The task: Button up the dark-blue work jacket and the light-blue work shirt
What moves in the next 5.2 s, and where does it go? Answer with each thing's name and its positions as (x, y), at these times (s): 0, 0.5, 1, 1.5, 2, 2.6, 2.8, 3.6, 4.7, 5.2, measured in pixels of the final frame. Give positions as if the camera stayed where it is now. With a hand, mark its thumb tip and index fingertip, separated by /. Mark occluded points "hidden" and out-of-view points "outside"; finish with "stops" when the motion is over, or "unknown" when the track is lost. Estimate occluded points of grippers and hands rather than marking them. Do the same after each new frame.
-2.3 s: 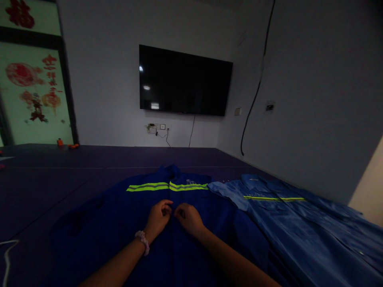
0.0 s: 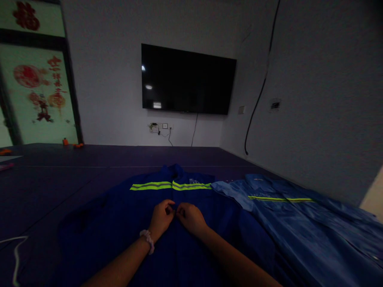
dark-blue work jacket: (175, 223) (175, 223) (175, 223) (174, 223) (175, 224) (175, 223) (175, 224) (175, 225) (176, 235) (175, 227)
left hand: (172, 213)/(176, 205) (173, 213)/(176, 204) (173, 213)/(177, 205) (172, 213)/(176, 205) (172, 214)/(175, 208) (172, 214)/(176, 214) (172, 213)/(175, 213) (173, 216)/(178, 211) (176, 224)/(179, 219) (174, 248)/(180, 230)
right hand: (179, 215)/(177, 215) (178, 212)/(177, 213) (180, 213)/(177, 214) (181, 212)/(177, 213) (180, 212)/(177, 213) (180, 212)/(176, 213) (178, 214)/(176, 214) (178, 210)/(178, 213) (181, 228)/(176, 222) (180, 247)/(182, 252)

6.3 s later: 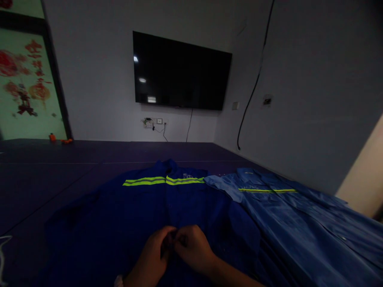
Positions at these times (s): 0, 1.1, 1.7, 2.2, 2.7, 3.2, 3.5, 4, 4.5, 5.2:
left hand: (168, 250)/(176, 231) (167, 243)/(175, 233) (164, 252)/(173, 231) (165, 254)/(176, 234) (165, 249)/(174, 234) (170, 240)/(175, 233) (167, 246)/(174, 233) stops

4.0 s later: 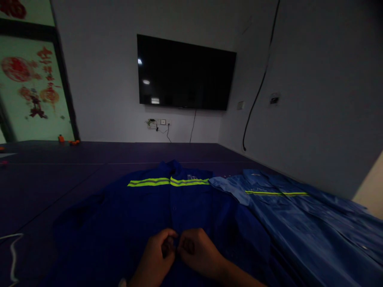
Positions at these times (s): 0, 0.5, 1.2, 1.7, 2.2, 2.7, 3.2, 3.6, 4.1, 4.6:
left hand: (171, 249)/(180, 238) (170, 251)/(179, 237) (172, 250)/(180, 238) (170, 249)/(178, 238) (171, 248)/(179, 240) (170, 251)/(179, 240) (171, 251)/(178, 244) (170, 249)/(178, 246) (172, 251)/(181, 247) (173, 249)/(181, 248)

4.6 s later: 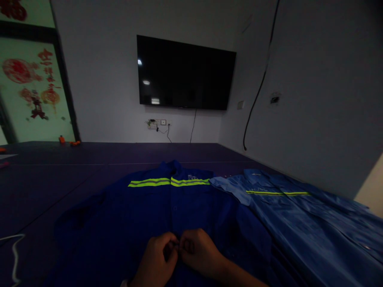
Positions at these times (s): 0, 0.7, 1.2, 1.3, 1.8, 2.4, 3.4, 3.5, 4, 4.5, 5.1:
dark-blue work jacket: (173, 220) (173, 220) (173, 220) (172, 220) (173, 220) (173, 220) (173, 220) (173, 220) (173, 221) (173, 222) (173, 229)
left hand: (174, 249)/(182, 248) (174, 248)/(179, 252) (174, 249)/(179, 254) (174, 251)/(179, 256) (174, 251)/(179, 255) (173, 248)/(178, 254) (173, 251)/(179, 254) (173, 251)/(178, 256) (174, 252)/(178, 256) (180, 253)/(183, 252) (178, 237)/(175, 259)
right hand: (183, 254)/(181, 253) (183, 253)/(180, 252) (184, 252)/(180, 252) (184, 252)/(179, 251) (184, 254)/(179, 253) (183, 254)/(179, 253) (185, 253)/(180, 252) (185, 253)/(180, 253) (186, 252)/(180, 253) (184, 248)/(181, 251) (182, 245)/(181, 247)

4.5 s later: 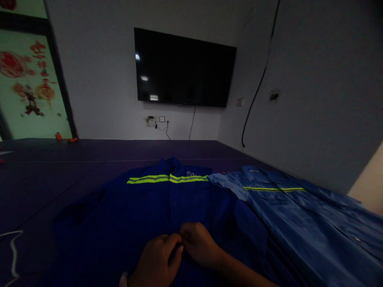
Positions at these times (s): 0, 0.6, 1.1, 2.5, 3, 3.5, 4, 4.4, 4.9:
dark-blue work jacket: (172, 217) (172, 224) (172, 225) (171, 231) (172, 259) (173, 270) (173, 265) stops
left hand: (178, 247)/(182, 246) (177, 231)/(174, 252) (175, 229)/(174, 251) (173, 227)/(174, 247) (179, 255)/(169, 270) outside outside outside outside
right hand: (183, 242)/(179, 245) (180, 240)/(179, 242) (181, 251)/(177, 245) (180, 250)/(185, 259) (193, 258)/(199, 268) outside outside outside outside

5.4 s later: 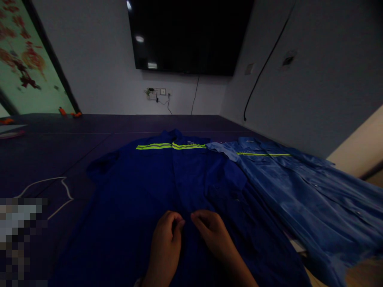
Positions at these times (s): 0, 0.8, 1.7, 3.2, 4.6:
left hand: (181, 220)/(184, 225) (181, 219)/(184, 225) (186, 218)/(183, 228) (184, 219)/(186, 230) (181, 224)/(183, 233)
right hand: (191, 215)/(192, 230) (190, 222)/(187, 224) (191, 221)/(188, 223) (192, 223)/(187, 228) (192, 223)/(188, 227)

